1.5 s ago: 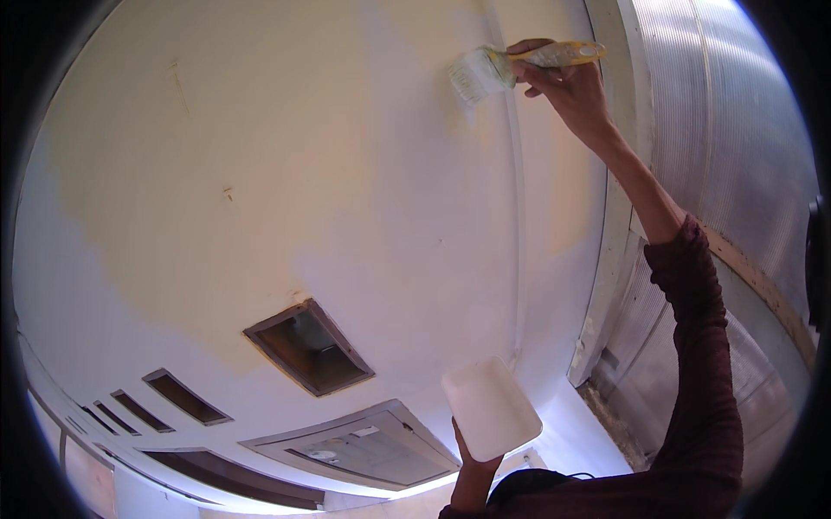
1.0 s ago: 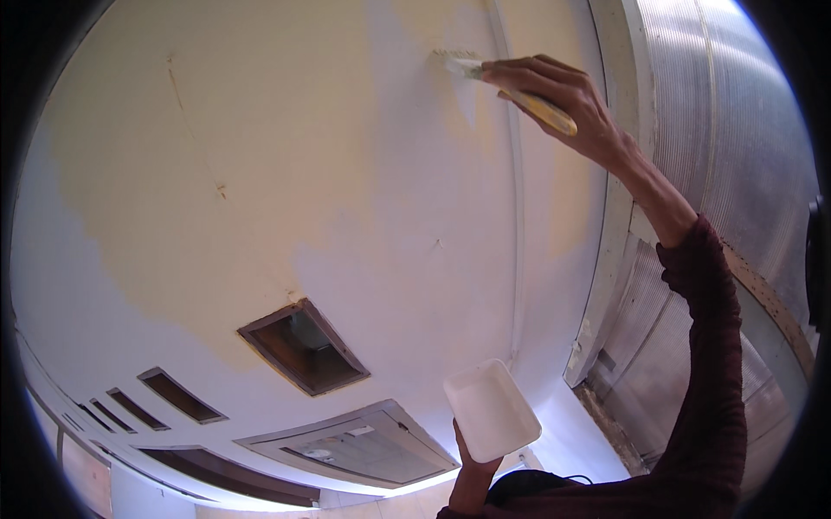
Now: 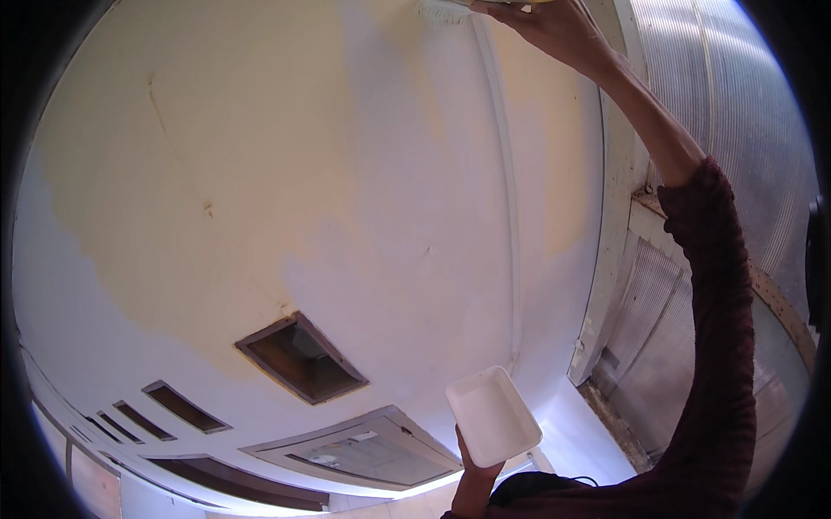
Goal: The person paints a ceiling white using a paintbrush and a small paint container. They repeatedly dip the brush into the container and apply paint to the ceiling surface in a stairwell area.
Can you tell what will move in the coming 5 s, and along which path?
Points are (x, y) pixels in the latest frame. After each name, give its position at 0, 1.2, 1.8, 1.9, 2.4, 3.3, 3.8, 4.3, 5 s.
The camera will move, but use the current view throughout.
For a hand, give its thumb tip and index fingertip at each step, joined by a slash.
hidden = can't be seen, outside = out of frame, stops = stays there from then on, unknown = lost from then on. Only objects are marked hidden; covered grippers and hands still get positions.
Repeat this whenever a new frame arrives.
yellow-handled paintbrush: (475, 4) outside (498, 259) (491, 213) (499, 146) (506, 40) (493, 224) (467, 96) (521, 256)
right hand: (486, 18)/(473, 0) outside (501, 263)/(488, 253) (493, 218)/(482, 205) outside (522, 56)/(516, 42) (500, 239)/(487, 233) (471, 108)/(452, 97) (531, 274)/(516, 267)

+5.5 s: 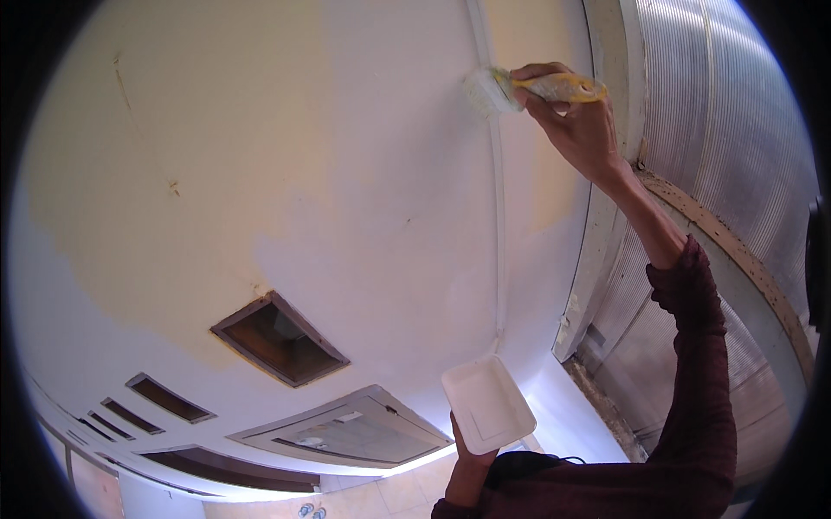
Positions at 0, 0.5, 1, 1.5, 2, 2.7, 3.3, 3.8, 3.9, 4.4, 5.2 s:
yellow-handled paintbrush: (526, 90) (510, 223) (492, 141) (414, 39) (489, 312) (525, 343) (552, 330) (555, 338) (556, 336) (604, 200) (554, 11)
white rectangular paint container: (488, 404) (490, 402) (491, 401) (485, 406) (487, 410) (505, 375) (495, 369) (494, 356) (495, 353) (491, 361) (484, 388)
right hand: (524, 97)/(518, 77) (514, 242)/(507, 228) (488, 160)/(480, 144) (419, 59)/(396, 39) (498, 319)/(487, 312) (520, 352)/(523, 338) (555, 323)/(553, 320) (568, 337)/(557, 328) (569, 335)/(556, 325) (618, 205)/(606, 189) (547, 10)/(546, 0)

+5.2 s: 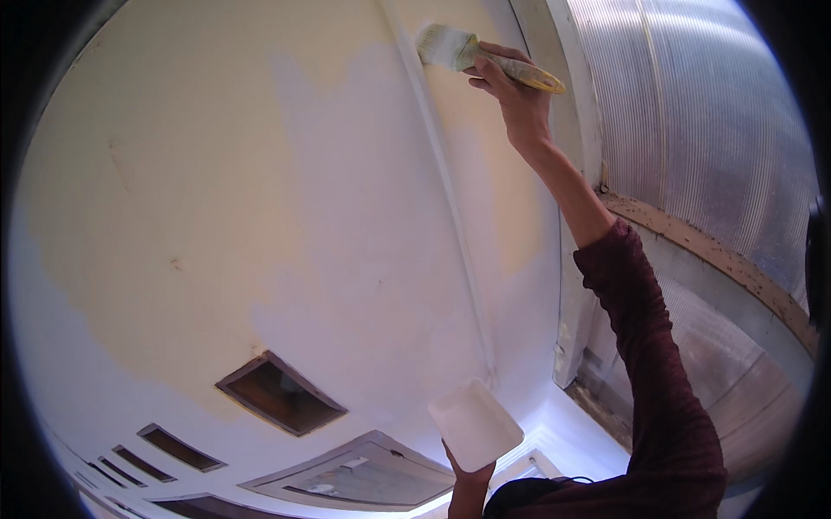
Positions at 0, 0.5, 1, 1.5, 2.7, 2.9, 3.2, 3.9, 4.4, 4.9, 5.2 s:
yellow-handled paintbrush: (487, 58) (499, 137) (527, 223) (473, 21) (486, 61) (481, 29) outside (476, 19) (493, 13) outside outside
left hand: (448, 430)/(462, 409) (447, 433)/(464, 414) (457, 429)/(472, 414) (459, 437)/(468, 414) (504, 443)/(482, 424) (500, 439)/(479, 422) (498, 438)/(477, 420) (469, 443)/(467, 424) (459, 438)/(465, 422) (452, 438)/(465, 423) (452, 442)/(462, 430)
right hand: (479, 61)/(480, 48) (495, 142)/(498, 126) (519, 223)/(522, 209) (462, 9)/(480, 21) (479, 59)/(481, 60) (470, 25)/(482, 29) outside (485, 12)/(476, 4) (504, 8)/(496, 1) outside outside

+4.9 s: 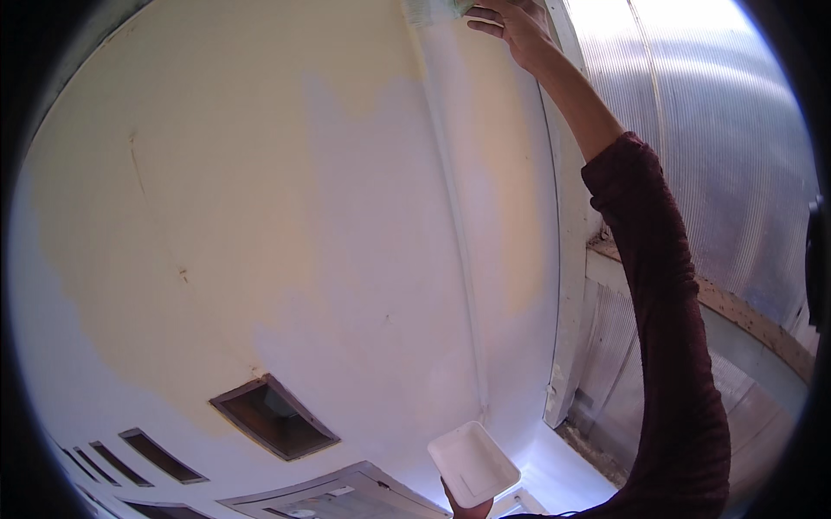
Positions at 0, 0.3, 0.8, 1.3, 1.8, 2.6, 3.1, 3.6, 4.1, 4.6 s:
yellow-handled paintbrush: (457, 6) (447, 4) (484, 18) (499, 33) outside hidden hidden outside outside outside
left hand: (444, 472)/(457, 459) (444, 476)/(454, 465) (452, 474)/(457, 465) (447, 477)/(457, 466) (453, 473)/(465, 460) (453, 476)/(470, 461) (456, 471)/(467, 455) (455, 475)/(464, 459) (457, 476)/(467, 460) (464, 472)/(469, 457)
right hand: outside outside (495, 11)/(498, 13) (504, 27)/(508, 27) outside outside outside outside outside outside

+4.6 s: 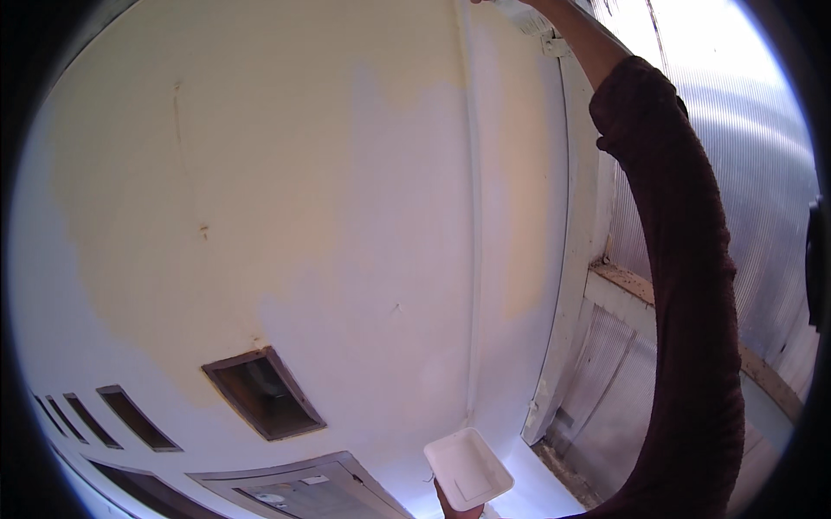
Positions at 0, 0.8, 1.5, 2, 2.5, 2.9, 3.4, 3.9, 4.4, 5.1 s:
yellow-handled paintbrush: (517, 10) (505, 71) (536, 63) (511, 65) (487, 67) (468, 70) (582, 119) (509, 401) (522, 401) hidden
white rectangular paint container: (469, 468) (468, 471) (463, 475) (466, 470) (459, 471) (468, 476) (465, 470) (481, 445) (476, 444) (471, 456)
left hand: (444, 472)/(450, 459) (435, 472)/(454, 458) (431, 475)/(450, 461) (437, 474)/(453, 460) (427, 475)/(448, 459) (435, 477)/(455, 463) (429, 470)/(452, 452) (443, 440)/(471, 420) (442, 441)/(465, 425) (437, 453)/(460, 437)
right hand: outside (466, 60)/(468, 57) (517, 40)/(520, 42) outside outside (465, 50)/(495, 54) (592, 106)/(585, 111) (507, 397)/(508, 395) (537, 382)/(526, 392) outside

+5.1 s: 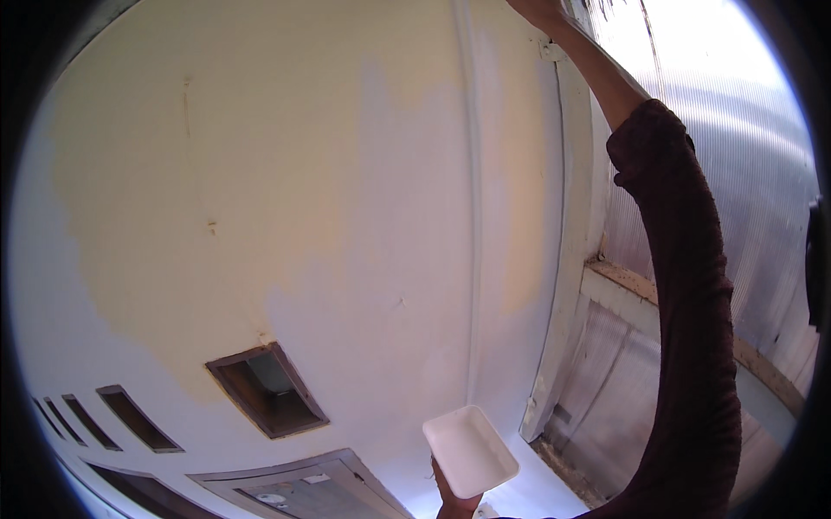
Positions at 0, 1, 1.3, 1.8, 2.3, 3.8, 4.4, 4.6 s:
yellow-handled paintbrush: hidden hidden hidden hidden (478, 54) (488, 133) (505, 187) (513, 297)
left hand: (436, 450)/(457, 433) (436, 452)/(453, 436) (434, 453)/(452, 436) (439, 453)/(460, 436) (440, 455)/(460, 438) (444, 459)/(465, 444) (443, 463)/(465, 446) (442, 468)/(461, 452)
right hand: outside outside outside outside (494, 63)/(478, 50) (495, 142)/(486, 127) (515, 205)/(497, 185) (520, 301)/(511, 290)

